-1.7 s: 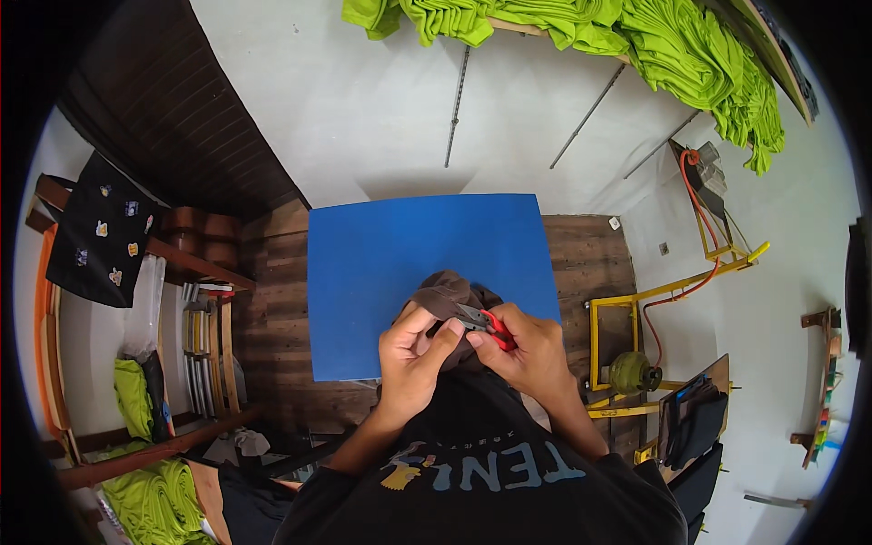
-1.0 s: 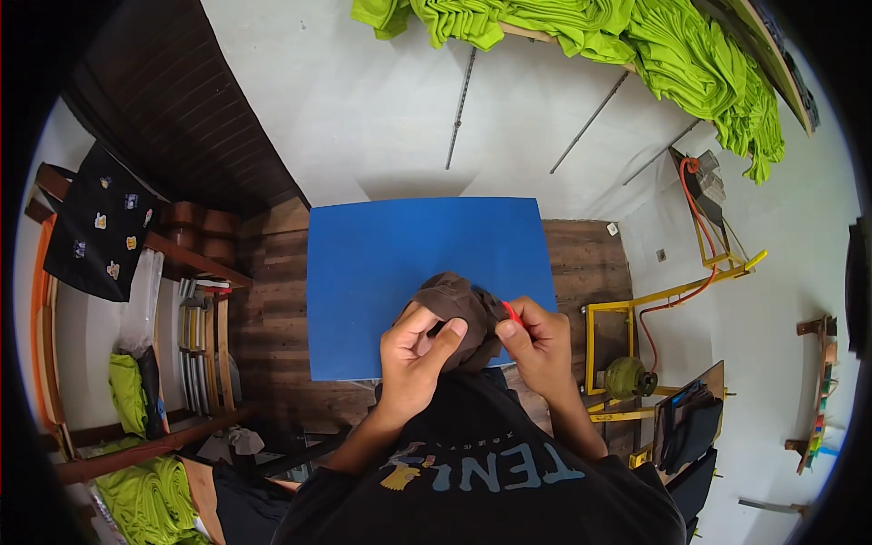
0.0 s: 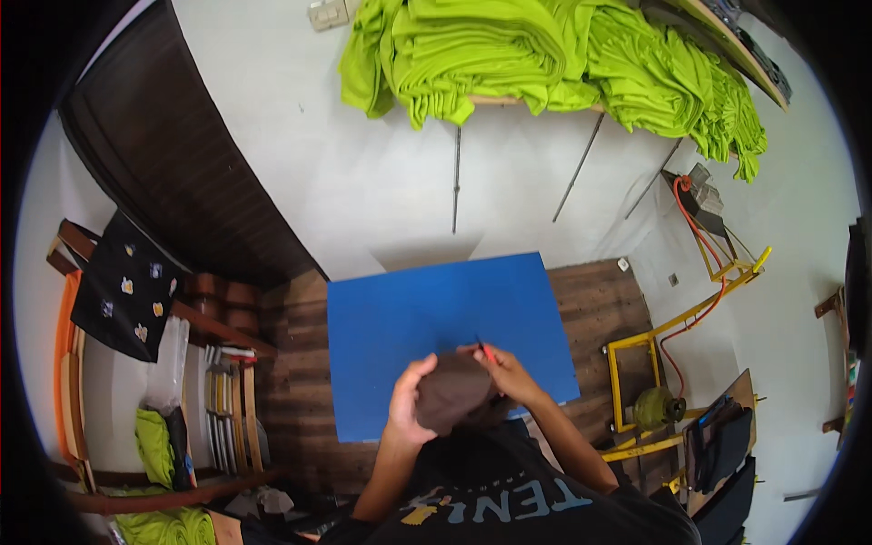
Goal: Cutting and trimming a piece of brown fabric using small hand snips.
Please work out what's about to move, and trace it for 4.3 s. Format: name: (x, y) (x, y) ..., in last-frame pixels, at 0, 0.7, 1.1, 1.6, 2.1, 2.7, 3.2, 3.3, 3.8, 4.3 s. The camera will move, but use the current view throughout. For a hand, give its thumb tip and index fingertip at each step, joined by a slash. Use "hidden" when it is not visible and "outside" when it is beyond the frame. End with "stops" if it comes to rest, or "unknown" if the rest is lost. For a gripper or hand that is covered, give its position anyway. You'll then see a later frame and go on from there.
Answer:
brown fabric garment: (455, 390) (431, 378) (427, 396) (463, 407) (544, 423) (563, 383) (533, 360) (532, 356) (534, 348) (540, 372)
red-handled thread snips: (486, 353) (516, 350) (489, 369) (525, 367) (603, 343) (622, 304) (567, 397) (562, 394) (559, 377) (573, 371)
left hand: (424, 359)/(460, 358) (362, 360)/(398, 355) (375, 392)/(409, 369) (406, 402)/(442, 379) (505, 430)/(542, 418) (536, 387)/(559, 361) (495, 397)/(549, 381) (492, 401)/(549, 386) (512, 392)/(547, 363) (504, 411)/(540, 376)
right hand: (475, 359)/(469, 363) (507, 363)/(493, 363) (467, 386)/(460, 371) (503, 379)/(498, 353) (586, 357)/(576, 344) (610, 299)/(609, 299) (556, 413)/(567, 391) (552, 410)/(564, 389) (549, 387)/(566, 375) (561, 379)/(576, 371)

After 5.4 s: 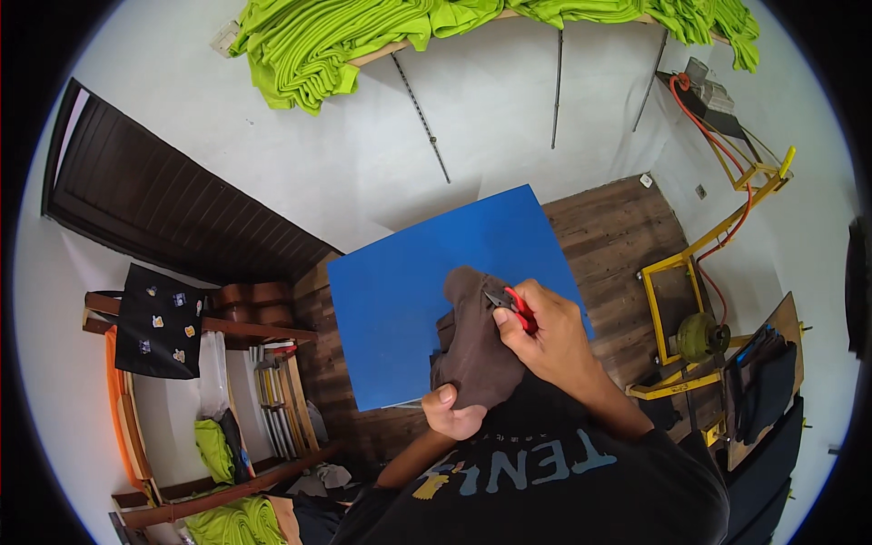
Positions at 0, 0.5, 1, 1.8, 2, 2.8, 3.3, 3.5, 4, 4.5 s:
brown fabric garment: (473, 343) (467, 329) (469, 325) (466, 342) (460, 344) (475, 354) (475, 345) (471, 345) (479, 345) (479, 348)
red-handled thread snips: (512, 307) (513, 293) (514, 295) (515, 304) (503, 311) (544, 293) (558, 276) (524, 308) stops
left hand: (442, 393)/(472, 322) (411, 388)/(440, 315) (401, 367)/(439, 308) (399, 369)/(441, 334) (394, 372)/(440, 333) (405, 373)/(450, 327) (411, 366)/(454, 321) (409, 369)/(456, 319) (432, 379)/(478, 321) (446, 388)/(486, 331)
right hand: (496, 315)/(517, 307) (496, 303)/(518, 296) (497, 303)/(521, 297) (495, 311)/(514, 305) (485, 322)/(505, 311) (514, 300)/(530, 292) (528, 276)/(543, 272) (510, 317)/(536, 313) (504, 316)/(532, 320) (509, 317)/(532, 324)

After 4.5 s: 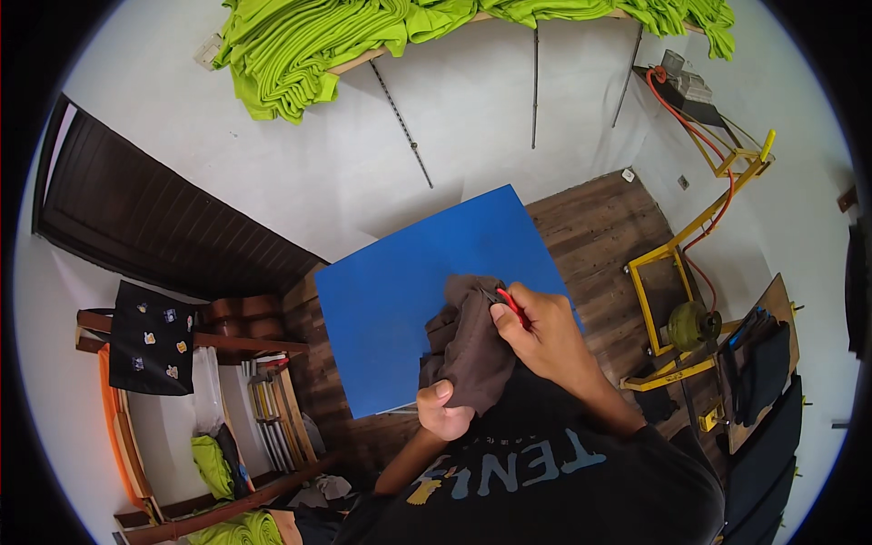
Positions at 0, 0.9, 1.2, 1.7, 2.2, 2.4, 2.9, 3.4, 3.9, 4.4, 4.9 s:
brown fabric garment: (467, 343) (463, 327) (464, 329) (468, 324) (452, 315) (458, 314) (471, 318) (451, 323) (444, 335) stops
red-handled thread snips: (507, 302) (499, 323) (498, 345) (509, 349) (508, 316) (499, 312) (544, 278) (518, 301) (504, 324) (502, 331) (509, 327)
left hand: (437, 385)/(473, 327) (466, 373)/(492, 324) (484, 371)/(500, 354) (480, 368)/(496, 339) (403, 344)/(453, 297) (419, 343)/(465, 299) (446, 343)/(481, 305) (462, 320)/(471, 311) (475, 342)/(482, 328) (478, 344)/(486, 336) (485, 339)/(493, 333)
right hand: (494, 311)/(518, 316) (484, 340)/(509, 330) (486, 359)/(507, 342) (498, 365)/(513, 343) (476, 330)/(493, 304) (477, 318)/(489, 301) (523, 276)/(524, 281) (504, 318)/(514, 298) (490, 352)/(504, 319) (489, 358)/(503, 326) (496, 352)/(511, 324)

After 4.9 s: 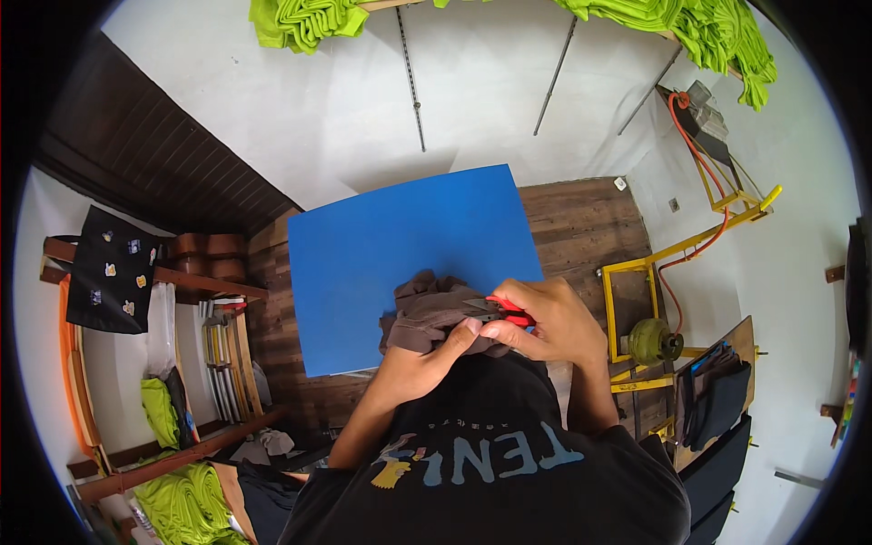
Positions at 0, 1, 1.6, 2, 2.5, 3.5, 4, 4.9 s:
brown fabric garment: (431, 311) (438, 308) (468, 311) (462, 302) (423, 293) (470, 306) (484, 293) (483, 278)
red-handled thread snips: (500, 312) (520, 303) (541, 307) (573, 280) (532, 239) (577, 258) (570, 235) (511, 295)
left hand: (473, 320)/(482, 315) (474, 313)/(481, 307) (408, 269)/(427, 254) (474, 334)/(466, 324) (359, 236)/(402, 242) (393, 329)/(449, 280) (463, 327)/(482, 322) (450, 286)/(498, 269)
right hand: (482, 336)/(500, 309) (493, 329)/(509, 297) (510, 312)/(522, 292) (538, 269)/(550, 263) (500, 236)/(495, 221) (544, 253)/(543, 259) (549, 228)/(560, 226) (498, 305)/(522, 300)

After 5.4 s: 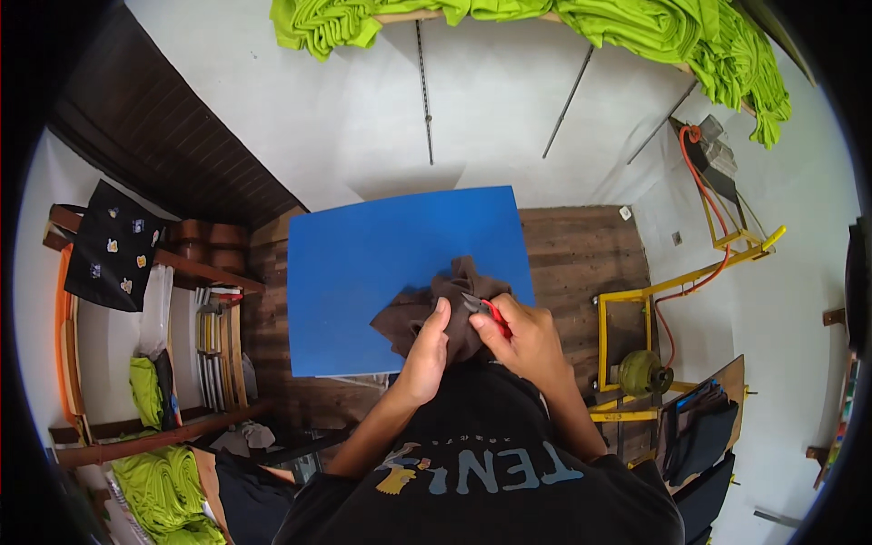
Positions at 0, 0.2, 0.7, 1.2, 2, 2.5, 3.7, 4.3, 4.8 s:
brown fabric garment: (443, 302) (430, 312) (417, 316) (394, 318) (340, 317) (322, 312) (338, 329) stops
red-handled thread snips: (488, 313) (479, 325) (453, 325) (427, 319) (372, 313) (352, 308) (361, 311) (362, 310) (372, 307)
left hand: (442, 302)/(478, 288) (451, 325)/(474, 316) (425, 332)/(444, 317) (378, 328)/(413, 308) (341, 346)/(361, 309) (328, 319)/(345, 305) (319, 336)/(354, 306) (330, 337)/(354, 305) (329, 354)/(360, 307)
right hand: (474, 320)/(495, 318) (466, 329)/(487, 330) (439, 330)/(463, 332) (410, 327)/(436, 323) (355, 320)/(382, 319) (338, 316)/(365, 316) (347, 318)/(373, 315) (346, 318)/(373, 314) (353, 315)/(382, 312)

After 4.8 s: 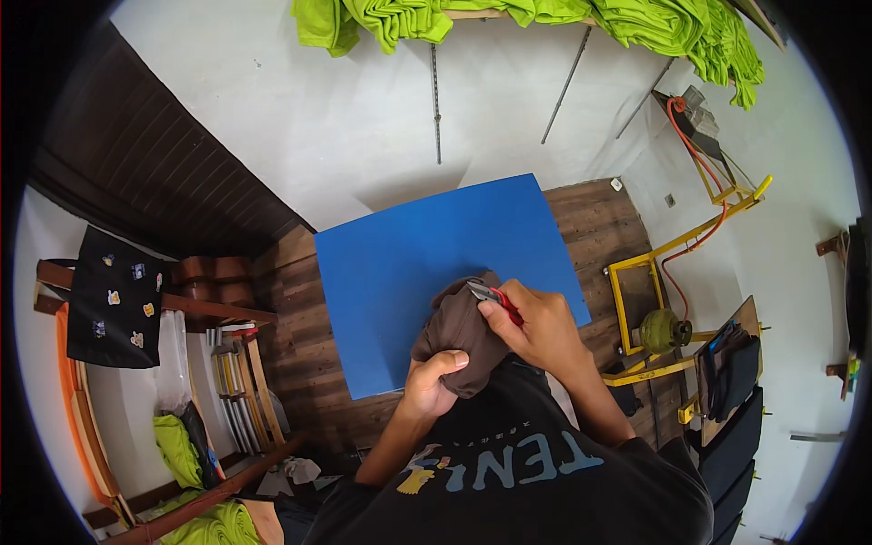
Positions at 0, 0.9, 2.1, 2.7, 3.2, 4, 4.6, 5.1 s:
brown fabric garment: (461, 331) (473, 333) (449, 331) (460, 292) (471, 252) (448, 318) (473, 311) (485, 324)
red-handled thread snips: (497, 300) (511, 313) (524, 311) (549, 260) (652, 249) (485, 298) (550, 258) (569, 269)
left hand: (458, 359)/(469, 305) (468, 345)/(483, 309) (402, 310)/(450, 297) (419, 212)/(461, 229) (377, 168)/(439, 186) (498, 336)/(492, 322) (447, 288)/(457, 272) (373, 327)/(435, 298)
right hand: (481, 311)/(506, 303) (496, 322)/(521, 318) (495, 334)/(499, 301) (519, 287)/(546, 270) (623, 250)/(638, 236) (472, 319)/(480, 301) (519, 266)/(540, 262) (533, 289)/(554, 274)

